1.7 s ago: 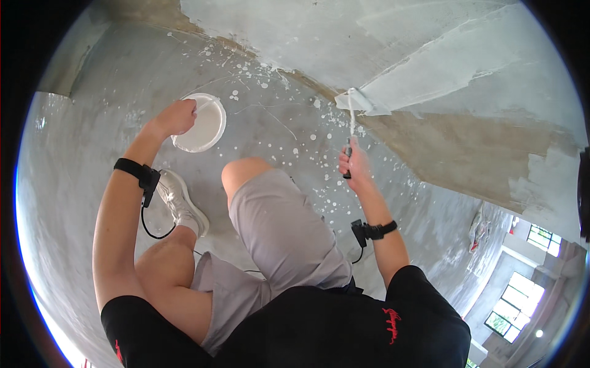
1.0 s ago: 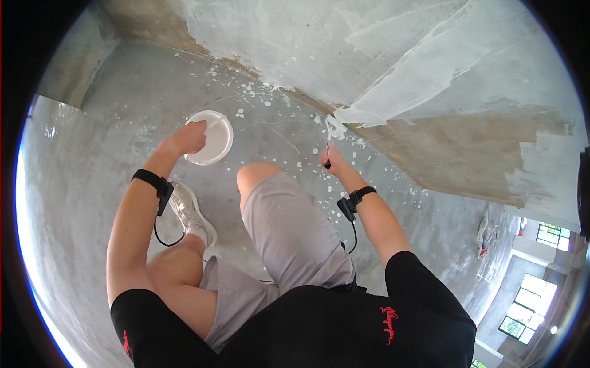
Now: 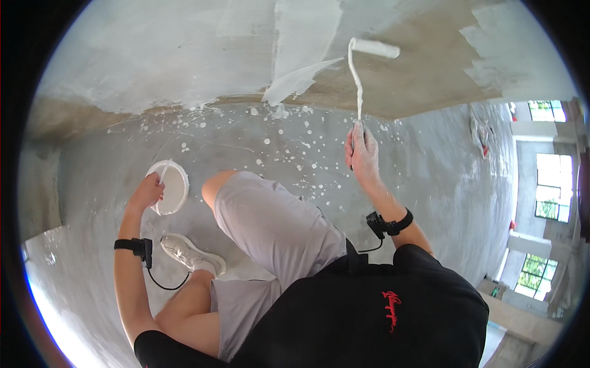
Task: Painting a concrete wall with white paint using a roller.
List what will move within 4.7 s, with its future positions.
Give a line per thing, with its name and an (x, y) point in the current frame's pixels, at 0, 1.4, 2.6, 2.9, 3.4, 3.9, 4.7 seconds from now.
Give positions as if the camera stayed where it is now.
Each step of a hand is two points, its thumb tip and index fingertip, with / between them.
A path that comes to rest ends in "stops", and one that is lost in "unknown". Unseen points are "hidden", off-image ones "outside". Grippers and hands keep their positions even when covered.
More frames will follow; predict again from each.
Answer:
small paint roller with dark handle: (359, 90) (377, 68) (368, 54) (339, 90) (370, 54) (332, 79) (322, 59)
left hand: (162, 185)/(159, 186) (159, 177)/(154, 180) (160, 177)/(155, 179) (159, 176)/(155, 178) (161, 177)/(157, 181) (160, 174)/(155, 180) (157, 177)/(149, 173)
right hand: (360, 125)/(350, 141) (375, 89)/(354, 103) (363, 81)/(345, 96) (336, 115)/(328, 133) (364, 87)/(348, 104) (334, 108)/(323, 127) (321, 94)/(312, 113)

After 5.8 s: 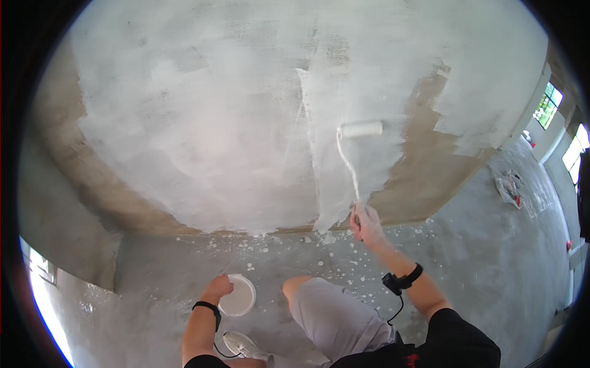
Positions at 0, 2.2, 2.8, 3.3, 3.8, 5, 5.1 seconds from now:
small paint roller with dark handle: (353, 172) (333, 245) (350, 232) (339, 236) (355, 231) (361, 232) (365, 229)
right hand: (360, 202)/(356, 221) (345, 262)/(353, 266) (362, 254)/(369, 257) (348, 254)/(356, 258) (365, 250)/(373, 253) (368, 251)/(364, 263) (370, 247)/(364, 259)

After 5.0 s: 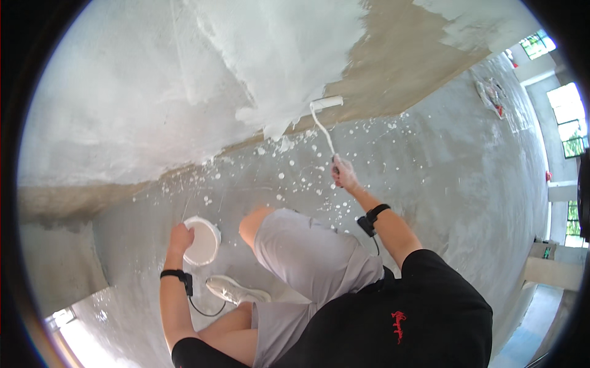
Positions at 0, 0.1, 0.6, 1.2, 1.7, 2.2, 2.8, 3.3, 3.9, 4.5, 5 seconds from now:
small paint roller with dark handle: (326, 133) (330, 129) (341, 98) (290, 151) (295, 149) (292, 153) (273, 152) (267, 151) (288, 129) (270, 151) (307, 106)
left hand: (193, 230)/(186, 232) (194, 228)/(187, 229) (195, 225)/(187, 226) (201, 230)/(192, 230) (203, 228)/(194, 227) (202, 232)/(194, 232) (202, 234)/(195, 234) (202, 232)/(195, 231) (202, 231)/(195, 230) (204, 231)/(203, 245) (207, 233)/(212, 253)
right hand: (337, 155)/(334, 170) (338, 152)/(333, 166) (350, 129)/(341, 146) (299, 164)/(299, 179) (303, 160)/(304, 175) (307, 165)/(311, 180) (284, 156)/(285, 171) (276, 156)/(276, 168) (309, 141)/(305, 160) (278, 158)/(278, 172) (336, 128)/(331, 155)

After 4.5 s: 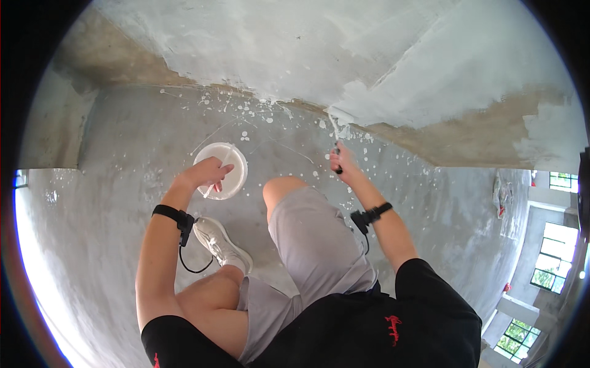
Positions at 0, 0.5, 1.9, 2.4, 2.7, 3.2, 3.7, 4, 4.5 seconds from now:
white plastic paint bucket: (220, 171) (218, 172) (153, 221) (139, 237) (147, 235) (171, 231) (189, 235) (208, 240) (196, 240)
small paint roller with dark handle: (336, 131) (428, 125) (477, 69) (362, 104) (426, 90) (355, 122) (355, 123) (446, 111) (473, 116)
left hand: (231, 166)/(220, 179) (235, 170)/(226, 193) (141, 237)/(136, 248) (132, 251)/(127, 261) (141, 250)/(137, 260) (164, 255)/(160, 268) (181, 260)/(175, 272) (196, 267)/(188, 281) (192, 269)/(182, 283)
right hand: (338, 141)/(332, 152) (440, 156)/(427, 172) (482, 123)/(455, 140) (364, 135)/(344, 156) (434, 131)/(408, 158) (359, 144)/(349, 161) (362, 144)/(351, 165) (459, 141)/(443, 171) (481, 154)/(464, 180)

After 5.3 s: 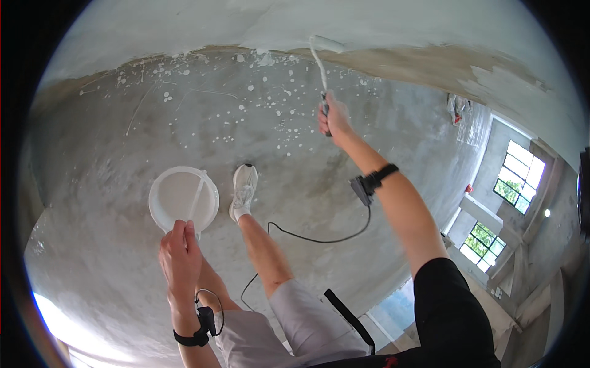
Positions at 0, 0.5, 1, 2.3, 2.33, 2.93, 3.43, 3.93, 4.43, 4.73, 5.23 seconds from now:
white plastic paint bucket: (183, 201) (191, 210) (166, 227) (162, 224) (161, 225) (154, 229) (161, 224) (180, 211) (182, 199) (175, 206) (169, 212)
small paint roller with dark handle: (323, 73) (497, 116) (526, 114) (251, 63) (251, 63) (391, 56) (310, 64) (293, 68) (327, 71) (296, 66) (373, 69)
left hand: (189, 226)/(187, 237) (200, 236)/(198, 245) (179, 250)/(180, 259) (177, 244)/(179, 253) (176, 244)/(178, 253) (170, 250)/(172, 257) (176, 244)/(177, 253) (191, 233)/(190, 241) (198, 225)/(196, 232) (191, 226)/(189, 233) (184, 235)/(183, 242)
right hand: (330, 90)/(322, 110) (494, 165)/(473, 180) (506, 163)/(481, 175) (259, 77)/(251, 96) (261, 77)/(254, 96) (399, 108)/(375, 137) (321, 87)/(313, 108) (305, 82)/(298, 101) (341, 91)/(332, 110) (306, 76)/(299, 91) (381, 99)/(367, 121)

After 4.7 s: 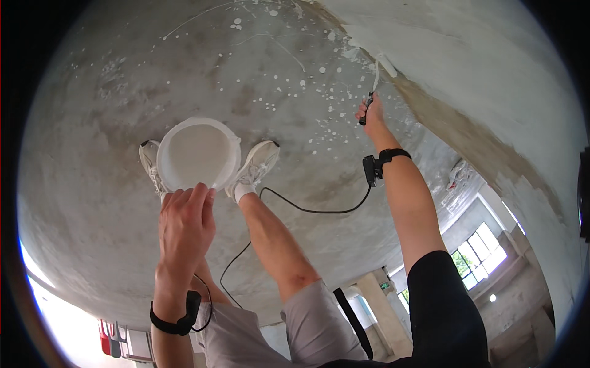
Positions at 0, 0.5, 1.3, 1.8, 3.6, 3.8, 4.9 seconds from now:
white plastic paint bucket: (198, 157) (185, 161) (190, 156) (206, 157) hidden hidden outside
small paint roller with dark handle: (376, 79) (456, 133) (357, 66) (452, 121) (502, 278) (482, 279) (523, 192)
left hand: (210, 194)/(204, 201) (195, 201)/(190, 210) (198, 194)/(193, 200) (211, 201)/(204, 208) unknown
right hand: (378, 93)/(365, 102) (447, 158)/(429, 169) (358, 81)/(344, 92) (448, 151)/(429, 166) (480, 293)/(456, 302) (456, 297)/(435, 302) (504, 211)/(489, 214)

